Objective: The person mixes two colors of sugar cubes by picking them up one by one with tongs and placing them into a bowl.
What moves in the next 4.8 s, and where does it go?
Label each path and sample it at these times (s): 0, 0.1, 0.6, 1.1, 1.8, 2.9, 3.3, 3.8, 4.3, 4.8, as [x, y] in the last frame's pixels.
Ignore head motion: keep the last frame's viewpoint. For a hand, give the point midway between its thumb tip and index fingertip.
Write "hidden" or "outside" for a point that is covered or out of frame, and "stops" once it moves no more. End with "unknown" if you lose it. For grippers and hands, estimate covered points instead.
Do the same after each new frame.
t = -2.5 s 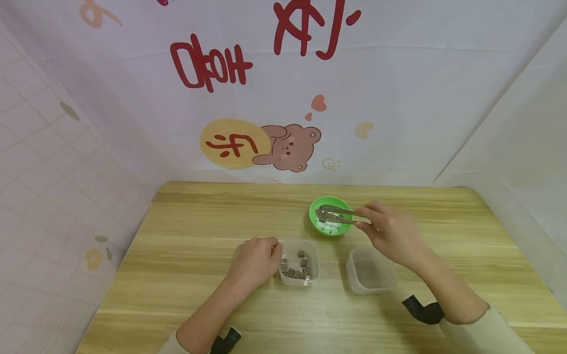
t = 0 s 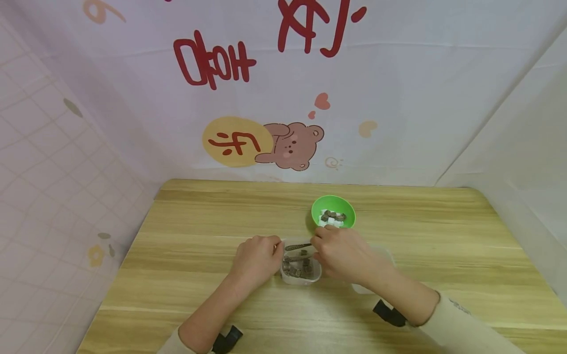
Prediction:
metal tongs: [307, 252] [307, 251] [303, 252] [313, 248] [351, 214] [341, 227] [319, 246] [307, 257] stops
brown sugar cube: hidden hidden [287, 258] [292, 252] [327, 211] [325, 227] stops
right hand: [319, 256] [319, 255] [316, 253] [325, 249] [364, 221] [351, 232] [333, 248] [320, 261] [317, 257] [317, 257]

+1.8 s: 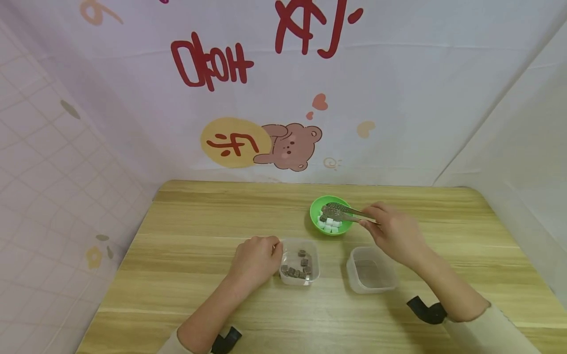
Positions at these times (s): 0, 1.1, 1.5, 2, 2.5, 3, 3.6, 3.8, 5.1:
metal tongs: [349, 214] [339, 227] [318, 246] [305, 258] [303, 254] [302, 256] [303, 255] [305, 252] [343, 221]
brown sugar cube: [325, 211] [323, 228] [323, 228] [323, 228] [323, 228] [323, 228] [323, 228] hidden hidden
right hand: [362, 222] [349, 232] [331, 248] [318, 262] [315, 258] [315, 258] [315, 256] [318, 254] [355, 226]

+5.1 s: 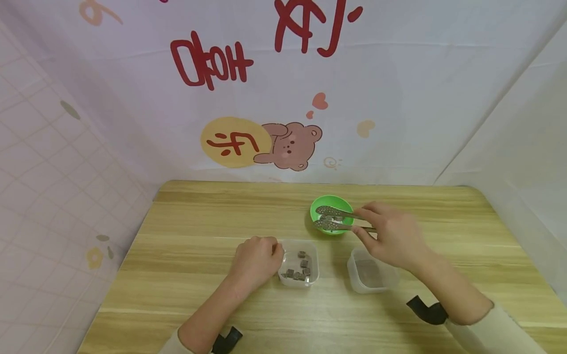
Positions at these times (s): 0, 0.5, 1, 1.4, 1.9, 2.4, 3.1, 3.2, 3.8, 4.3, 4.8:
metal tongs: [343, 220] [319, 245] [309, 261] [305, 262] [304, 258] [304, 254] [304, 250] [304, 249] [339, 212] [364, 200] [352, 205]
brown sugar cube: [290, 272] [290, 272] [290, 269] [290, 267] [290, 264] [289, 260] [289, 254] [290, 253] [315, 213] hidden hidden
right hand: [355, 225] [333, 246] [324, 263] [320, 263] [323, 258] [320, 255] [323, 251] [322, 251] [354, 217] [377, 208] [366, 210]

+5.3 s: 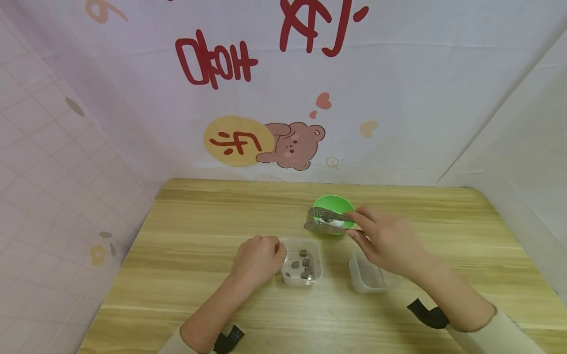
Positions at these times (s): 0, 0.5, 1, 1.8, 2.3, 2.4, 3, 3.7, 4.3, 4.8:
metal tongs: [337, 223] [318, 246] [309, 256] [311, 251] [333, 224] [344, 214] [368, 203] [345, 217] [322, 243] [308, 264]
brown sugar cube: [295, 264] [295, 264] [295, 264] [292, 258] [307, 228] [317, 216] hidden hidden hidden hidden
right hand: [349, 226] [331, 249] [325, 262] [324, 255] [348, 229] [358, 220] [380, 210] [359, 222] [336, 245] [325, 264]

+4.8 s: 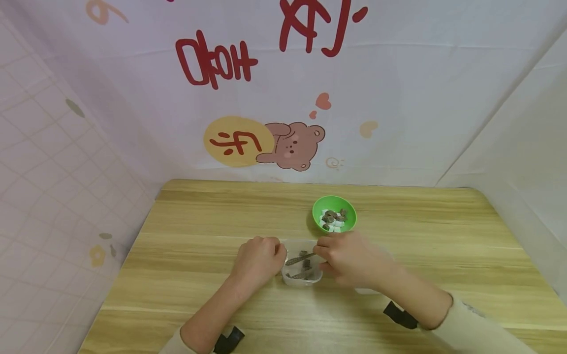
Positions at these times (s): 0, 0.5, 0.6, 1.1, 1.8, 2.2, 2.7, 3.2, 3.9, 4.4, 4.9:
metal tongs: [308, 264] [302, 266] [302, 266] [310, 257] [342, 217] [354, 212] [348, 216] [333, 232] [319, 255] [309, 263] [309, 265]
brown sugar cube: [288, 274] [289, 274] [289, 274] [290, 265] [316, 215] [320, 219] [320, 219] [320, 219] [320, 219] hidden hidden
right hand: [325, 263] [320, 264] [322, 263] [323, 258] [356, 224] [367, 220] [360, 222] [346, 236] [332, 252] [330, 252] [327, 255]

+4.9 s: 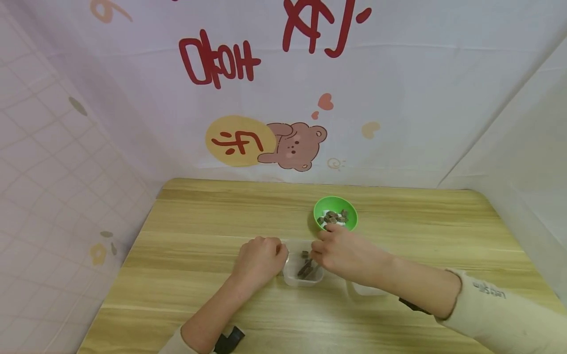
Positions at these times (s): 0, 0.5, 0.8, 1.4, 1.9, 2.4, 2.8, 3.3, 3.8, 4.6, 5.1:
metal tongs: [310, 265] [319, 252] [333, 231] [361, 208] [363, 209] [349, 223] [333, 240] [323, 257] [312, 262] [313, 260] [321, 246]
brown sugar cube: [302, 274] [303, 263] [310, 239] hidden hidden hidden hidden hidden hidden hidden hidden
brown sugar cube: [310, 272] [310, 272] [310, 272] [310, 272] [310, 272] [310, 272] [310, 272] hidden hidden [305, 265] [302, 253]
right hand: [328, 256] [334, 248] [347, 230] [377, 211] [376, 214] [366, 226] [348, 241] [337, 259] [334, 260] [334, 255] [336, 248]

